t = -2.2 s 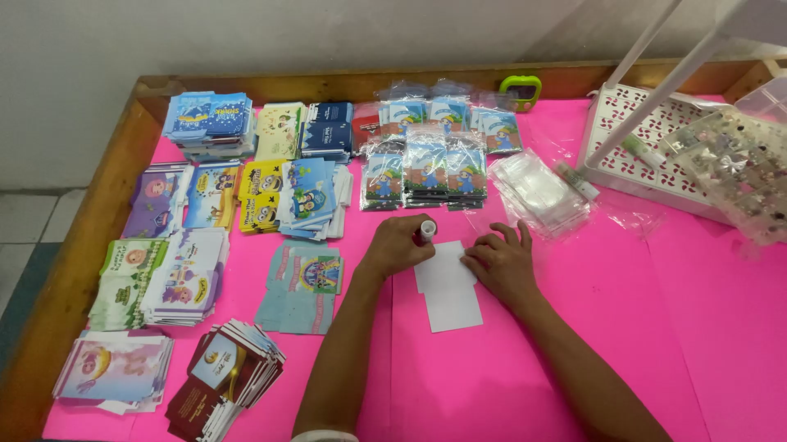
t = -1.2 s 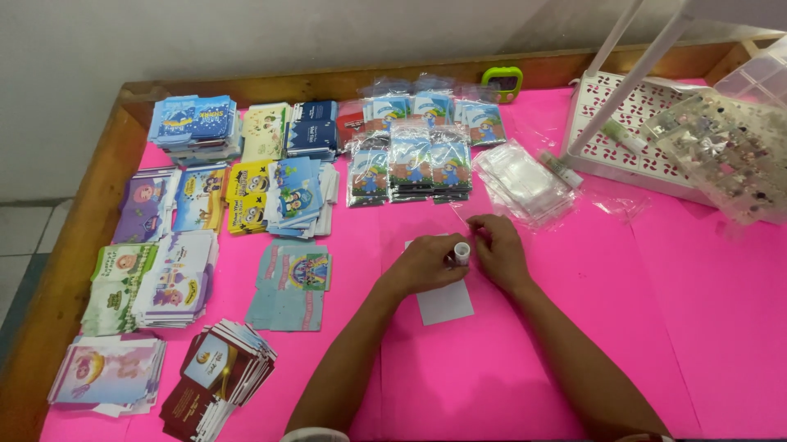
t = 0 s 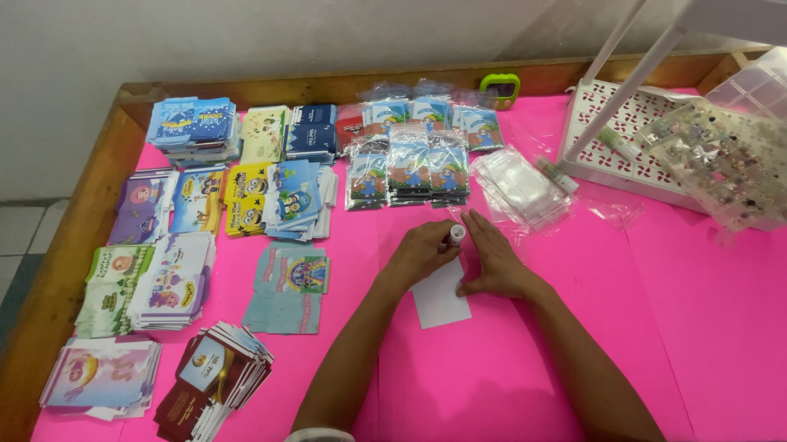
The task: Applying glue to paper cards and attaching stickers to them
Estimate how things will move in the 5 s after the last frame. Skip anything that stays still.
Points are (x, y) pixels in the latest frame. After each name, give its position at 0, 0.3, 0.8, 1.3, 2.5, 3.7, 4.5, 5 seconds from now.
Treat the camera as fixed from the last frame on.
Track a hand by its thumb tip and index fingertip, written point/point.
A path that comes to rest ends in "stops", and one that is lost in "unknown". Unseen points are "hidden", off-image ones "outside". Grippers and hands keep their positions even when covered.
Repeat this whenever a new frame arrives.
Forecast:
purple glue stick: (454, 236) (451, 229) (398, 205) (404, 208) (411, 203) stops
printed paper envelope card with white back: (439, 286) (440, 285) (440, 270) (438, 270) (449, 278) stops
left hand: (459, 251)/(454, 238) (459, 244)/(456, 225) (386, 194)/(401, 189) (421, 212)/(411, 199) (434, 242)/(435, 237) (425, 239)/(434, 229) (426, 238)/(425, 244) (442, 245)/(444, 246)
right hand: (460, 302)/(462, 217) (458, 301)/(462, 217) (455, 292)/(451, 230) (451, 258)/(455, 228) (463, 249)/(461, 237) (465, 244)/(462, 240) (467, 247)/(461, 245) (465, 245)/(462, 249)

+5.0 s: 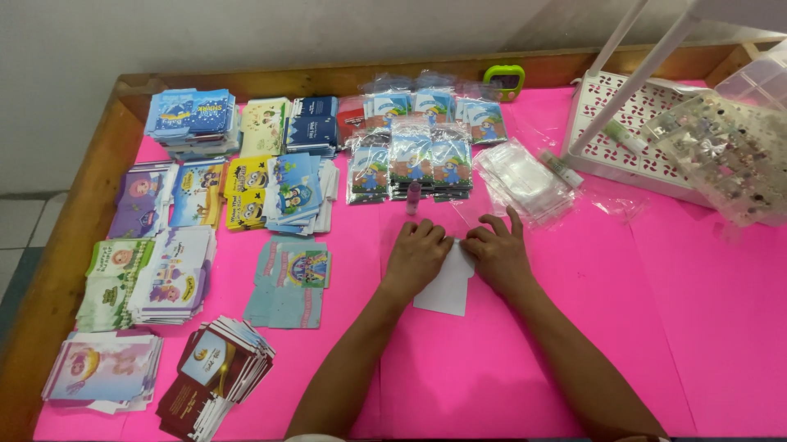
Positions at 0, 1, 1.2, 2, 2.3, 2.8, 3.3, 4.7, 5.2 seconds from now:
printed paper envelope card with white back: (446, 276) (447, 276) (448, 276) (439, 272) (438, 269) (429, 261) (426, 258) (429, 259) (450, 266)
left hand: (445, 240)/(446, 241) (434, 241)/(441, 238) (428, 242)/(432, 238) (459, 268)/(451, 245) (443, 266)/(458, 256) (460, 284)/(452, 244) (451, 282)/(454, 256) (437, 263)/(447, 254) (416, 240)/(426, 234)
right hand: (468, 240)/(464, 243) (468, 237)/(457, 243) (469, 238)/(460, 242) (474, 248)/(462, 238) (467, 254)/(464, 250) (466, 257)/(465, 253) (462, 263)/(461, 256) (462, 274)/(460, 238) (481, 248)/(474, 230)

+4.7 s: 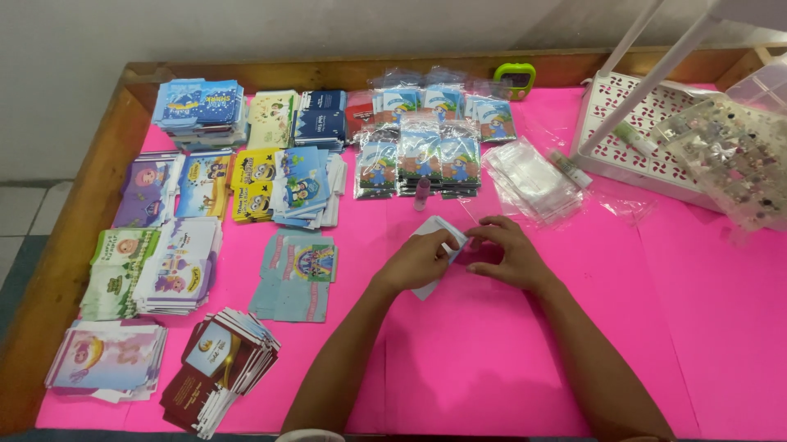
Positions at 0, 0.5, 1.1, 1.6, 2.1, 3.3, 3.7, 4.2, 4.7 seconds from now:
printed paper envelope card with white back: (435, 254) (456, 262) (468, 253) (444, 282) (447, 270) (465, 280) (466, 265) (467, 252) (465, 239)
left hand: (443, 259)/(454, 250) (422, 235)/(432, 229) (443, 242)/(438, 230) (442, 251)/(450, 231) (435, 240)/(449, 224) (445, 239)/(448, 228) (441, 235)/(448, 219) (439, 235)/(440, 226) (428, 246)/(433, 248)
right hand: (467, 270)/(466, 235) (487, 244)/(480, 227) (498, 233)/(499, 212) (462, 257)/(464, 238) (473, 247)/(465, 231) (477, 242)/(469, 235) (481, 237)/(482, 214) (486, 230)/(483, 220) (491, 230)/(484, 207)

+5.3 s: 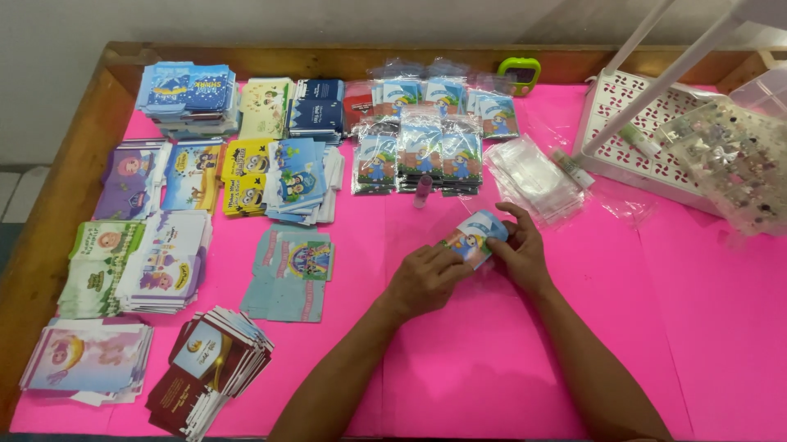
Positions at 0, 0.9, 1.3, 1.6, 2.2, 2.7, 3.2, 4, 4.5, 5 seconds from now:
printed paper envelope card with white back: (472, 241) (469, 278) (463, 293) (469, 282) (459, 260) stops
left hand: (466, 267)/(467, 270) (449, 239)/(466, 241) (439, 260)/(444, 233) (436, 252)/(432, 222) (434, 253)/(441, 239) (435, 275)/(442, 259) (432, 280)/(449, 258) (432, 280)/(451, 244) (450, 279)/(452, 240) (444, 283)/(447, 239)
right hand: (487, 242)/(496, 207) (473, 249)/(472, 211) (470, 260)/(459, 222) (471, 257)/(465, 232) (454, 288)/(456, 270) (452, 289)/(454, 273) (454, 289)/(453, 287) (466, 283)/(460, 281) (465, 283)/(470, 276) (466, 285)/(471, 277)

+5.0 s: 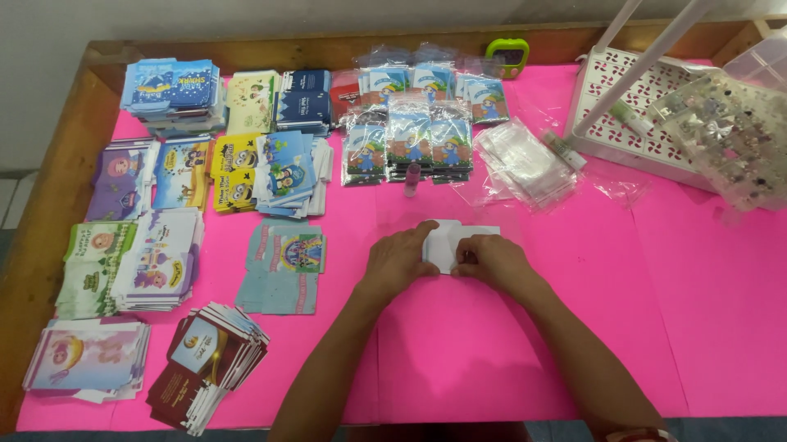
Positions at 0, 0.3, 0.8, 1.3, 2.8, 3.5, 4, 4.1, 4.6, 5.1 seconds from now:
printed paper envelope card with white back: (455, 244) (451, 248) (449, 247) (447, 247) (462, 275) (460, 276) (446, 269) (447, 264) (450, 268) (458, 245)
left hand: (437, 271)/(438, 227) (428, 272)/(429, 254) (433, 272)/(432, 255) (426, 259)/(433, 239) (430, 247)/(432, 251) (421, 254)/(427, 229) (423, 243)/(426, 242) (424, 243)/(425, 243) (419, 242)/(419, 235) (437, 260)/(434, 260)
right hand: (459, 272)/(464, 264) (457, 274)/(449, 226) (455, 273)/(446, 237) (456, 273)/(446, 238) (451, 246)/(447, 232) (452, 241)/(447, 230) (456, 245)/(455, 238) (462, 243)/(461, 227) (463, 236)/(458, 224) (470, 222)/(470, 214)

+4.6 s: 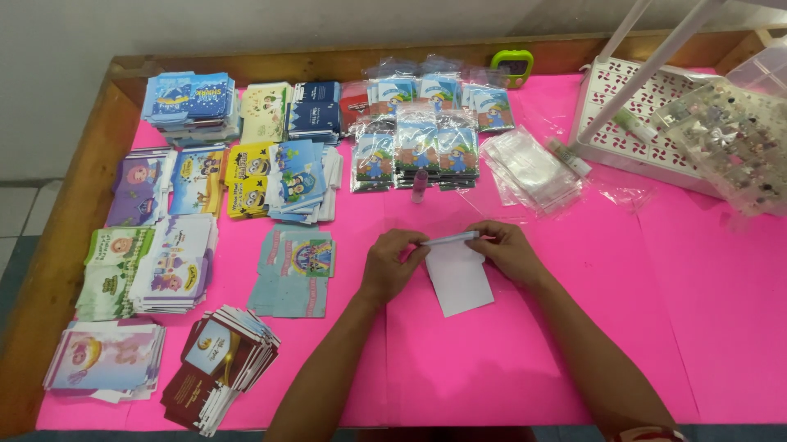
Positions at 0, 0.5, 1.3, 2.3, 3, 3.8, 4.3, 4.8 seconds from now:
printed paper envelope card with white back: (457, 274) (465, 250) (452, 238) (455, 246) (454, 227) (453, 227) (451, 225) (436, 214)
left hand: (427, 248)/(427, 241) (444, 265)/(442, 265) (441, 253)/(430, 246) (425, 241)/(428, 235) (421, 236)/(424, 242) (429, 242)/(427, 249) stops
right hand: (470, 242)/(465, 231) (476, 228)/(477, 221) (483, 236)/(466, 211) (460, 247)/(464, 216) (470, 238)/(479, 205) (462, 241)/(467, 219) (460, 248)/(464, 220) (461, 244)/(474, 217)

